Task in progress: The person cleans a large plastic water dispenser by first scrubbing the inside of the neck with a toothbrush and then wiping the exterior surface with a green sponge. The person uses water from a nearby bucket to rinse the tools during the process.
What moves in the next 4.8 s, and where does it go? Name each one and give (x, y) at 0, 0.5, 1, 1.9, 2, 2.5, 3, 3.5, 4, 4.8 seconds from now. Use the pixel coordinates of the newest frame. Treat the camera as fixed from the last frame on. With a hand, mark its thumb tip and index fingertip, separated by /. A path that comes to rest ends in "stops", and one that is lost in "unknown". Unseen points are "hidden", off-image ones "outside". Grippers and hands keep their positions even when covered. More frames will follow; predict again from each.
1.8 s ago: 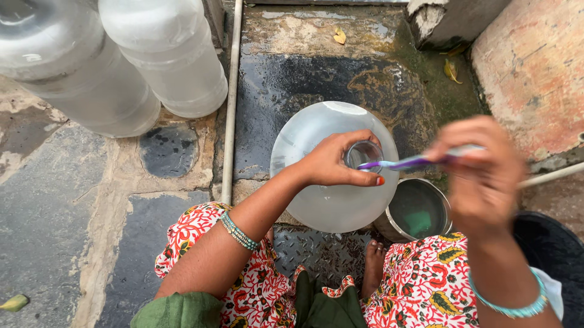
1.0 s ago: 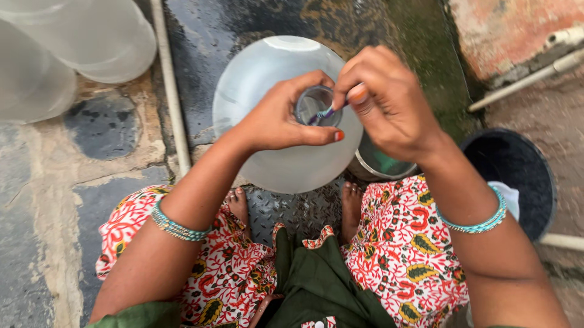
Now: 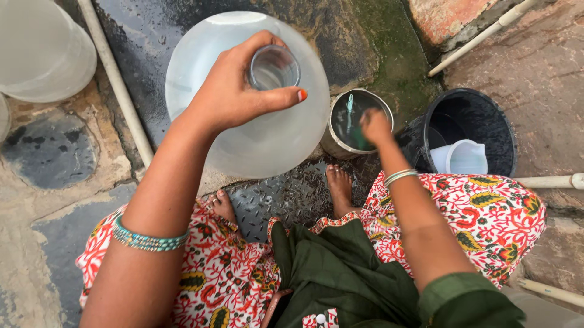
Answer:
large clear plastic water jug: (248, 97) (246, 98) (247, 98) (225, 98) (217, 99) (217, 100) (232, 105) (192, 102) (183, 118) (197, 127)
green sponge: (361, 138) (352, 137) (393, 98) (365, 68) (362, 46) (264, 33) (254, 32) (183, 124) (197, 33) (122, 47)
left hand: (298, 99)/(284, 59) (288, 98)/(277, 65) (287, 86)/(276, 60) (266, 57)/(240, 21) (245, 45)/(221, 22) (241, 52)/(222, 33) (258, 60)/(270, 22) (189, 40)/(164, 34) (142, 74)/(131, 69) (175, 82)/(163, 78)
right hand: (356, 112)/(361, 109) (339, 146)/(344, 138) (400, 86)/(385, 77) (355, 52)/(368, 30) (351, 33)/(364, 2) (303, 11)/outside outside (215, 152)/(208, 113) (238, 26)/(218, 29) (180, 21)/(167, 25)

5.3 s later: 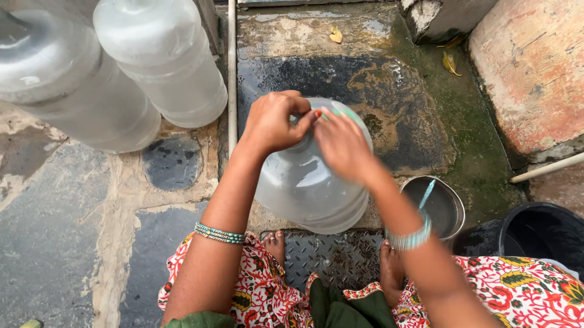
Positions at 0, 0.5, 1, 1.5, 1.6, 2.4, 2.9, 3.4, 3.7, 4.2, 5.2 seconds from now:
large clear plastic water jug: (313, 169) (314, 163) (303, 152) (298, 156) (298, 157) (291, 152) (299, 155) (301, 155) (304, 158) (303, 152) (305, 144)
green sponge: (336, 114) (345, 102) (356, 147) (360, 161) (364, 168) (368, 183) (381, 171) (325, 132) (368, 159) (335, 138) (315, 174)
left hand: (314, 117)/(305, 119) (307, 112)/(301, 118) (286, 100)/(279, 107) (259, 115)/(251, 121) (258, 114)/(249, 122) (251, 107)/(250, 116) (259, 98)/(255, 107) (261, 101)/(255, 108) (264, 100)/(258, 108) (264, 96)/(251, 105) (272, 98)/(262, 95)
right hand: (314, 129)/(311, 115) (360, 86)/(329, 88) (378, 146)/(360, 130) (377, 152)/(356, 154) (386, 152)/(365, 158) (386, 169)/(364, 170) (408, 162)/(382, 161) (353, 154)/(330, 119) (386, 137)/(365, 147) (353, 156)/(336, 123) (309, 193)/(309, 160)

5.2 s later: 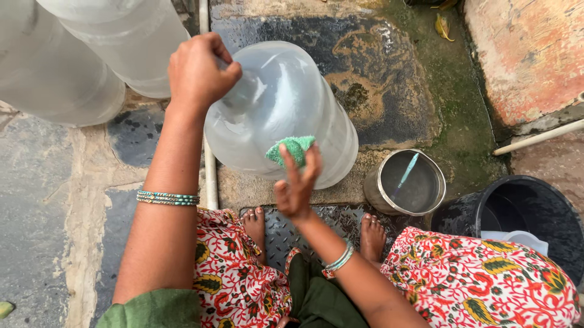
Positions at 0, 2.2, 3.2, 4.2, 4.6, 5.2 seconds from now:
large clear plastic water jug: (280, 116) (284, 124) (270, 129) (268, 123) stops
green sponge: (290, 149) (308, 108) (350, 123) (324, 118) (308, 114) (349, 122)
left hand: (240, 62)/(229, 58) (269, 62)/(258, 47) (233, 70)/(216, 69) (220, 62)/(200, 64) (221, 66)/(207, 62) (229, 70)/(214, 65)
right hand: (284, 170)/(284, 134) (278, 145)/(281, 101) (368, 107)/(352, 106) (381, 136)/(352, 139) (321, 130)/(315, 91) (373, 109)/(353, 109)

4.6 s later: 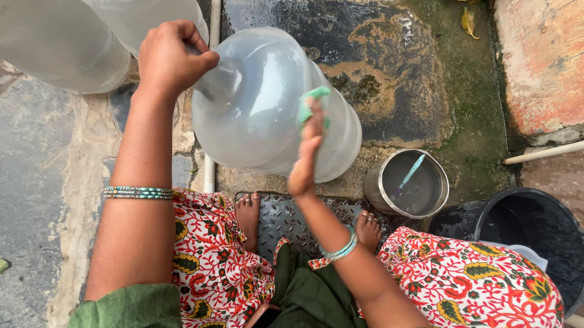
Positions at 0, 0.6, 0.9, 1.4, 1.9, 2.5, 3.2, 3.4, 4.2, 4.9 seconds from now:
green sponge: (313, 106) (357, 116) (306, 116) (339, 124) (361, 130) (353, 113) (331, 139) (362, 129) (345, 118) (326, 106)
left hand: (229, 48)/(215, 42) (236, 52)/(222, 45) (233, 49)/(219, 42) (225, 42)/(213, 35) (236, 45)/(212, 31) (235, 46)/(209, 31) (243, 40)/(213, 22) (240, 40)/(209, 24) (253, 40)/(225, 23) (250, 33)/(208, 9)
right hand: (324, 123)/(324, 82) (383, 105)/(363, 103) (343, 110)/(313, 80) (354, 140)/(335, 130) (376, 116)/(370, 117) (360, 104)/(355, 86) (304, 141)/(336, 104) (362, 119)/(368, 103) (386, 147)/(350, 138) (337, 120)/(336, 91)

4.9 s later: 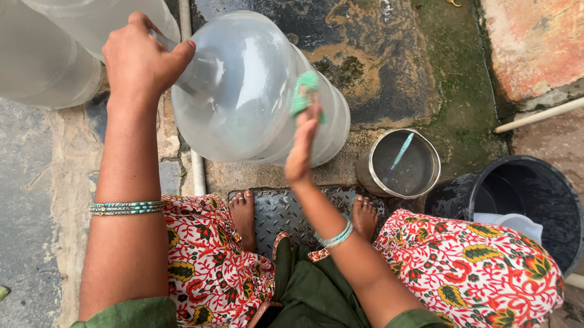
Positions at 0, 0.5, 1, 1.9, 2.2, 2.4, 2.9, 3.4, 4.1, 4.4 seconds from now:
large clear plastic water jug: (257, 91) (256, 91) (260, 92) (274, 86) (283, 86) (283, 85) (277, 86) (272, 85) (256, 86) (257, 86)
green sponge: (306, 95) (351, 117) (251, 128) (261, 121) (370, 109) (395, 147) (400, 159) (352, 78) (344, 104) (295, 78)
left hand: (213, 26)/(164, 4) (213, 26)/(168, 4) (210, 27)/(165, 8) (245, 20)/(200, 1) (250, 18)/outside (248, 13)/outside (243, 13)/outside (235, 22)/(193, 0) (204, 31)/(164, 7) (200, 30)/(162, 2)
right hand: (318, 108)/(315, 78) (367, 107)/(360, 105) (226, 169)/(222, 112) (245, 145)/(236, 116) (376, 113)/(376, 103) (392, 146)/(397, 133) (408, 129)/(397, 140) (372, 64)/(352, 77) (358, 93)/(337, 65) (314, 95)/(298, 48)

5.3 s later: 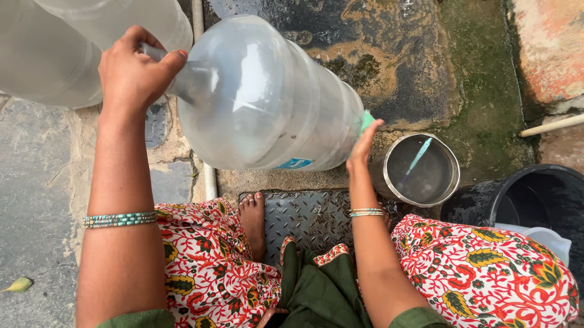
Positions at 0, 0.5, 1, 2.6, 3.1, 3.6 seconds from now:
green sponge: (367, 122) (288, 100) (327, 79) (347, 113) (338, 97) (328, 78)
left hand: (204, 32)/(171, 25) (197, 27)/(169, 26) (215, 30)/outside unknown
right hand: (389, 107)/(378, 105) (286, 115)/(293, 63) (338, 88)/(334, 45) (349, 113)/(355, 87) (390, 127)/(346, 127) (353, 88)/(337, 65)

